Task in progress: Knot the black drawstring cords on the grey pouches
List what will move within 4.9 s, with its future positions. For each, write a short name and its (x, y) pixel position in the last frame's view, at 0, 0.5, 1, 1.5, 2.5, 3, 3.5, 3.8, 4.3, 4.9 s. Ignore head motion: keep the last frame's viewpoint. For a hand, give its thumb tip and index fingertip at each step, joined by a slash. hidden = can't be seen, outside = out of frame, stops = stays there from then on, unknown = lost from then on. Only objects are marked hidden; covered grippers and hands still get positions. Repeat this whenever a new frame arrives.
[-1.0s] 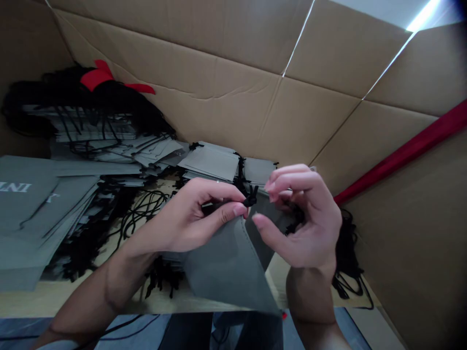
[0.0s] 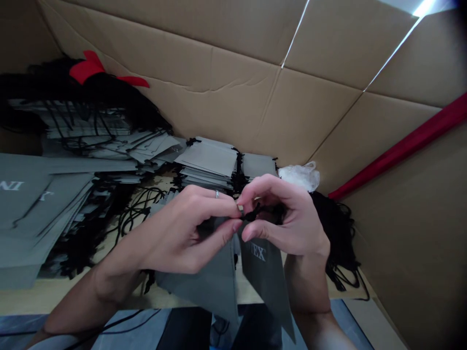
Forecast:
grey INTEX pouch with black drawstring: (206, 272) (212, 286) (209, 291) (208, 291) (222, 280) (219, 278) (223, 277) (222, 282) (223, 282) (223, 265)
second grey INTEX pouch with black drawstring: (266, 267) (275, 261) (265, 264) (270, 280) (263, 241) (259, 236) (259, 231) (262, 242) (265, 243) (266, 243)
left hand: (238, 224)/(232, 245) (242, 226)/(226, 251) (249, 218)/(230, 240) (269, 222)/(264, 201) (242, 189)/(239, 195) (247, 201)/(250, 194) (242, 190)/(244, 177) (246, 194)/(252, 181) (246, 200)/(257, 185) (244, 202)/(260, 188)
right hand: (233, 255)/(242, 210) (239, 230)/(257, 223) (247, 217)/(261, 208) (254, 230)/(264, 190) (245, 201)/(252, 196) (249, 195)/(253, 196) (262, 194)/(260, 197) (253, 196)/(249, 193) (259, 194)/(254, 192) (258, 195)/(254, 193)

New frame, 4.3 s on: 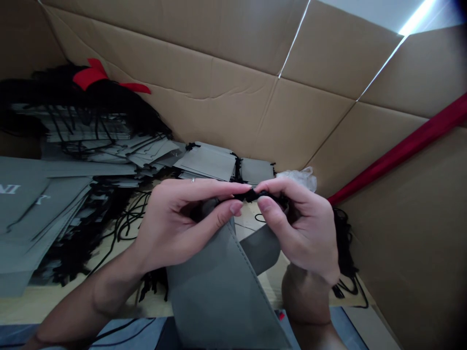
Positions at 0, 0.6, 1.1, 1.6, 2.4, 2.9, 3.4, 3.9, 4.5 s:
grey INTEX pouch with black drawstring: (220, 287) (220, 270) (228, 272) (169, 269) (208, 241) (212, 248) (220, 244) (218, 243) (213, 263)
second grey INTEX pouch with black drawstring: (262, 248) (263, 248) (266, 253) (257, 257) (252, 244) (249, 245) (246, 247) (241, 254) (244, 266)
left hand: (243, 205)/(254, 191) (242, 207)/(257, 193) (239, 199)/(230, 192) unknown
right hand: (256, 199)/(251, 197) (256, 200)/(251, 198) (237, 216)/(227, 186) (231, 212)/(235, 211) (241, 201)/(249, 194) (245, 194)/(248, 196) (245, 196)/(254, 195) (250, 201)/(248, 200) (245, 217)/(238, 218)

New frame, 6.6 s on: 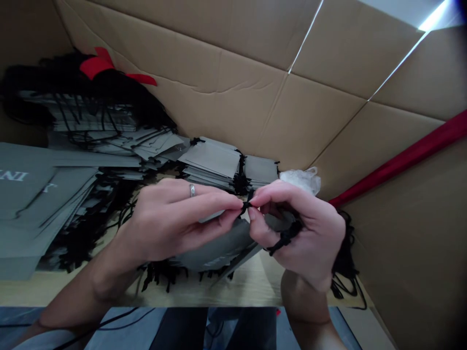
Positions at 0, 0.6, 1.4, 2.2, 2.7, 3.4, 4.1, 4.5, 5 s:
grey INTEX pouch with black drawstring: (212, 251) (207, 259) (226, 250) (204, 281) (196, 295) (203, 288) (193, 290) (182, 295) (167, 297)
second grey INTEX pouch with black drawstring: (244, 257) (236, 263) (265, 272) (267, 278) (267, 283) (284, 277) (276, 273) (266, 259) (238, 250)
left hand: (237, 210)/(240, 210) (238, 213)/(238, 216) (247, 216)/(256, 220) (248, 226)/(243, 243) (247, 233)/(223, 255) (251, 204)/(247, 223) (254, 207)/(257, 221) (257, 209)/(260, 240) (251, 207)/(256, 238)
right hand: (253, 210)/(253, 210) (250, 215)/(251, 216) (242, 229)/(251, 210) (233, 249)/(248, 220) (245, 243)/(255, 231) (274, 221)/(278, 194) (278, 205)/(280, 206) (279, 213)/(289, 222) (279, 223)/(281, 225)

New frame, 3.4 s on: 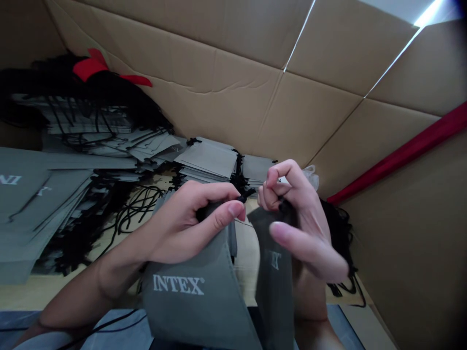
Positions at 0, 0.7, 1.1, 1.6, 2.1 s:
grey INTEX pouch with black drawstring: (193, 290) (183, 291) (171, 297) (153, 299) (205, 241)
second grey INTEX pouch with black drawstring: (274, 277) (266, 273) (257, 259) (229, 251) (258, 284)
left hand: (243, 204)/(240, 223) (246, 207)/(250, 221) (248, 209)/(252, 239) (242, 206)/(248, 238) unknown
right hand: (265, 221)/(270, 193) (269, 204)/(272, 205) (269, 212)/(280, 221) (268, 223)/(273, 224) (225, 239)/(236, 223)

